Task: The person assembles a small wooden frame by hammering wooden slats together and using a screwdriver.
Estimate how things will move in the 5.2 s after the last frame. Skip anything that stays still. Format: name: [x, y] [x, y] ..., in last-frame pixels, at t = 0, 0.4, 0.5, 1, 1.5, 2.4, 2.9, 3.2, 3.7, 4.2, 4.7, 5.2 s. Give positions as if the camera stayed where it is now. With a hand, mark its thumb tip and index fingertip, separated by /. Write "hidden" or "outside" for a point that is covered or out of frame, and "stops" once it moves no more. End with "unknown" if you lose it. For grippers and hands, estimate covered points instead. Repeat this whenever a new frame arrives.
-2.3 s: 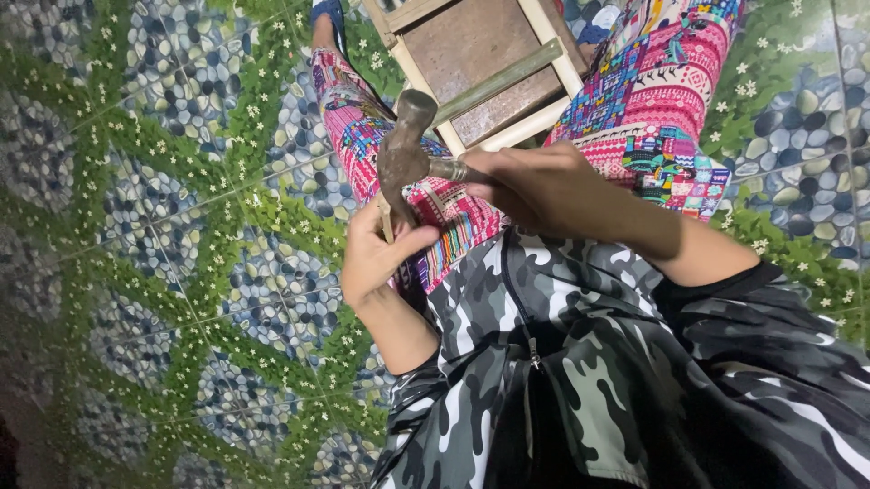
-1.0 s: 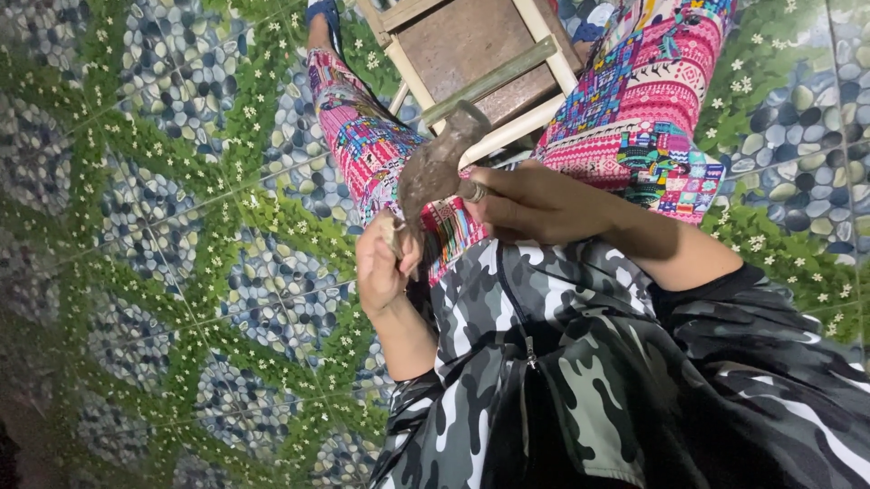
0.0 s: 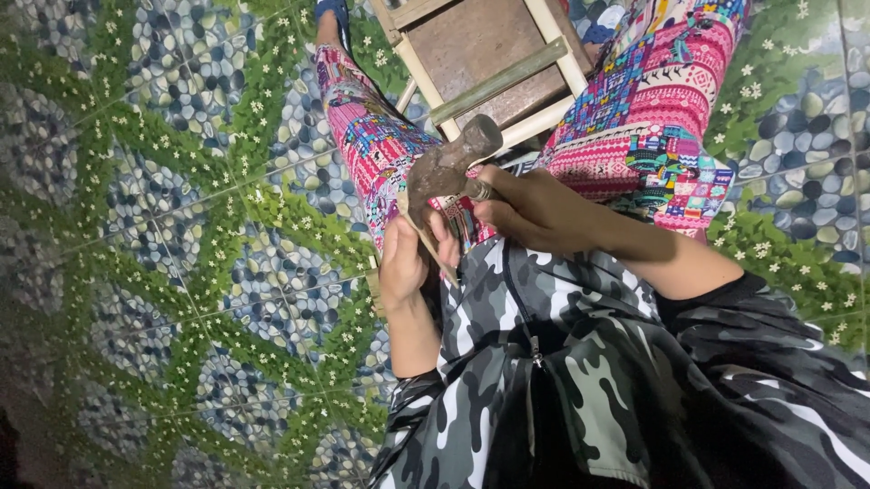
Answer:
claw hammer: [457, 174] [457, 174] [459, 174] [460, 197] [461, 166] [462, 170] [489, 172] [489, 169] [463, 173] [464, 169] stops
short thin wooden slat: [426, 242] [429, 240] [430, 236] [425, 237] [426, 236] [420, 211] [432, 202] [406, 225] [407, 205] [417, 205] [422, 202] [432, 201]
left hand: [393, 220]/[438, 235] [391, 217]/[432, 244] [390, 217]/[438, 240] [378, 215]/[425, 244] [381, 214]/[431, 240] [406, 218]/[443, 234] [430, 201]/[445, 213] [364, 189]/[403, 227] [394, 204]/[424, 219] [406, 218]/[437, 215] [410, 211]/[445, 216] [433, 213]/[439, 218]
right hand: [483, 204]/[485, 208] [480, 210]/[484, 209] [475, 208]/[481, 205] [472, 220]/[479, 223] [488, 196]/[482, 220] [490, 204]/[479, 223] [514, 216]/[512, 211] [516, 210]/[512, 215] [494, 190]/[496, 225] [492, 188]/[498, 227] [493, 189]/[492, 222] [498, 194]/[492, 220]

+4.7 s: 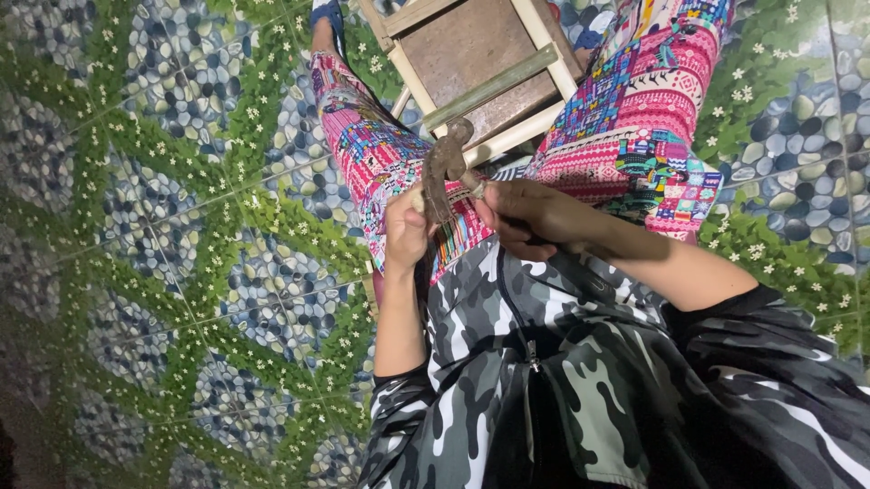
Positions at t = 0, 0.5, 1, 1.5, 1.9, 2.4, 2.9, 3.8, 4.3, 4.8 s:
claw hammer: [459, 173] [466, 170] [481, 165] [475, 167] [476, 166] [473, 173] [471, 193] [482, 184] stops
short thin wooden slat: [419, 205] [429, 204] [440, 204] [434, 210] [436, 219] [438, 226] [439, 238] [443, 222] stops
left hand: [407, 214]/[442, 219] [429, 216]/[436, 221] [436, 211]/[450, 220] [425, 201]/[457, 199] [428, 201]/[459, 185] [433, 210]/[452, 234] [443, 238]/[452, 269] [442, 221]/[456, 248] stops
right hand: [489, 192]/[489, 224] [494, 197]/[489, 222] [499, 207]/[506, 206] [495, 203]/[499, 206] [495, 203]/[501, 203] [495, 204]/[500, 220] [490, 227]/[496, 237] [499, 221]/[504, 219] [501, 216]/[498, 220] [499, 219]/[500, 213]

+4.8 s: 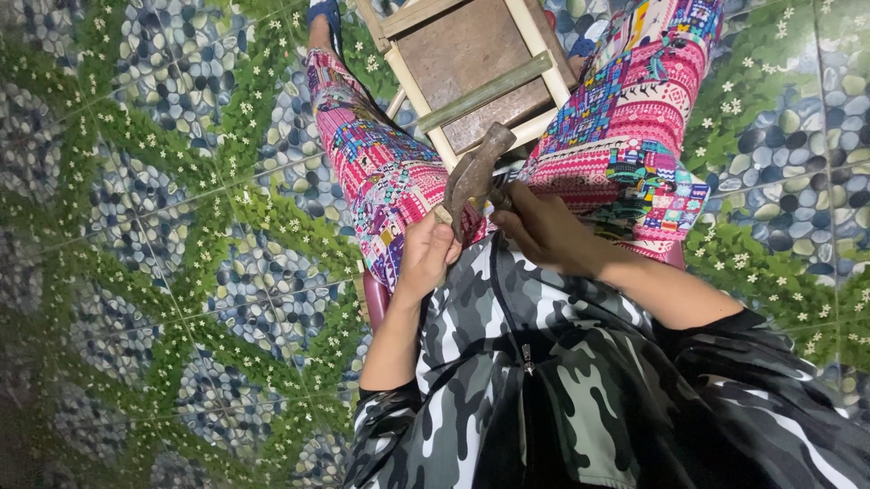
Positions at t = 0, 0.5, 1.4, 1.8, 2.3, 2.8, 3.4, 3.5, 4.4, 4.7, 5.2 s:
claw hammer: [484, 183] [485, 184] [485, 201] [486, 206] [484, 193] [485, 190] [485, 194] [485, 195] [516, 153] [515, 150] [495, 154]
short thin wooden slat: [443, 219] [443, 218] [439, 243] [440, 246] [436, 245] [434, 243] [437, 247] [438, 248] [436, 239] [438, 232] [435, 207]
left hand: [441, 227]/[455, 245] [440, 221]/[460, 240] [422, 223]/[460, 217] [421, 222]/[454, 220] [417, 219]/[453, 223] [416, 218]/[455, 217] [423, 221]/[458, 215] [423, 222]/[459, 215] [447, 219]/[436, 198] [438, 197]/[442, 191] [448, 205]/[442, 195]
right hand: [499, 221]/[500, 215] [497, 222]/[503, 218] [489, 237]/[495, 231] [485, 230]/[497, 233] [488, 231]/[495, 224] [493, 231]/[495, 223] [494, 232]/[495, 220] [497, 235]/[498, 224] [521, 189]/[512, 192] [518, 185]/[514, 180] [512, 189]/[500, 203]

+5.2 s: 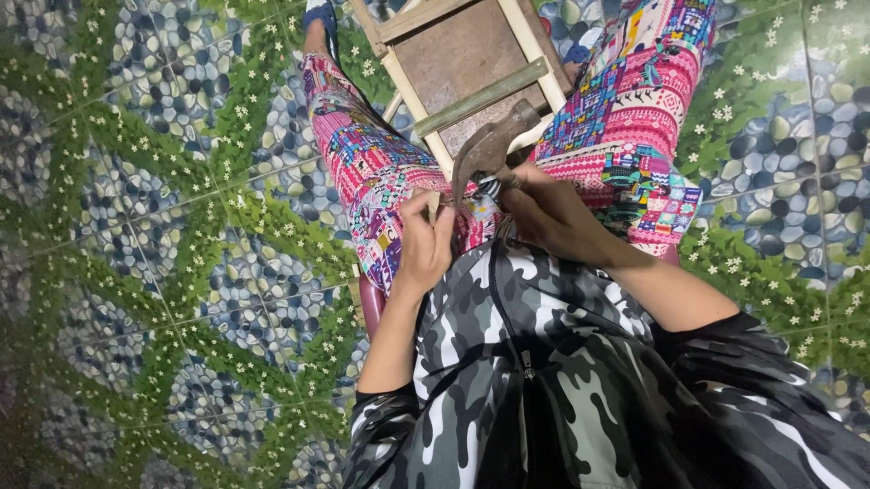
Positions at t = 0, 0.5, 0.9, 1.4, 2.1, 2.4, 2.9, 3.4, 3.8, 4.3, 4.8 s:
claw hammer: [493, 160] [488, 169] [478, 184] [476, 186] [476, 186] [476, 192] [477, 184] stops
left hand: [447, 210]/[441, 200] [448, 209]/[439, 208] [447, 206]/[439, 207] [434, 216]/[434, 216] [439, 221]/[440, 217] [435, 220]/[430, 215] [446, 220]/[442, 220] [446, 219]/[440, 222] [450, 222]/[444, 222] [443, 229]/[436, 226] [447, 231]/[447, 227]
right hand: [511, 195]/[498, 208] [510, 200]/[496, 220] [502, 215]/[494, 233] [504, 220]/[504, 218] [502, 218]/[502, 216] [512, 227]/[507, 215] [499, 216]/[496, 232] [500, 216]/[494, 233] [502, 217]/[492, 229] [506, 220]/[503, 221] [508, 219]/[508, 217]

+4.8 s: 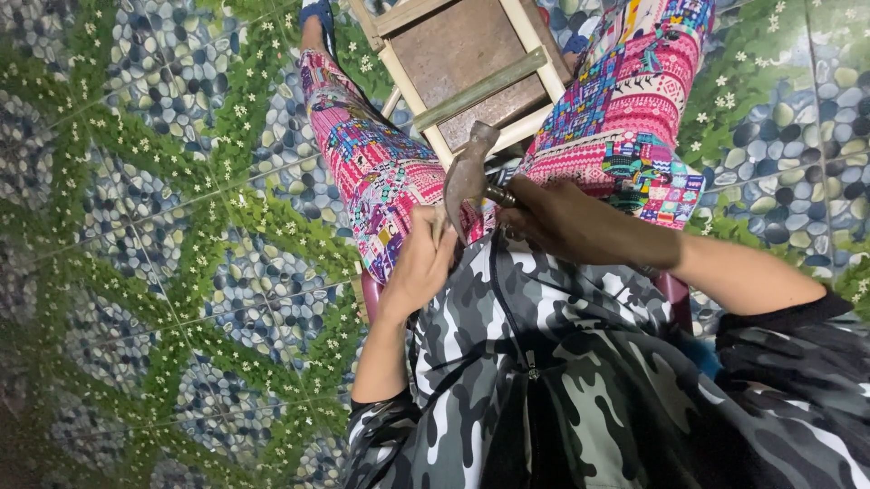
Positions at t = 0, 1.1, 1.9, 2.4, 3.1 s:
claw hammer: [477, 183] [468, 189] [465, 183] [461, 202] [460, 206]
short thin wooden slat: [439, 225] [424, 224] [423, 219] [424, 237] hidden
left hand: [446, 230]/[446, 226] [440, 211]/[434, 219] [427, 208]/[426, 209] [461, 219]/[447, 241] [440, 211]/[445, 218]
right hand: [506, 217]/[506, 216] [489, 218]/[488, 243] [492, 219]/[498, 209] [491, 238]/[493, 231] [495, 233]/[497, 232]

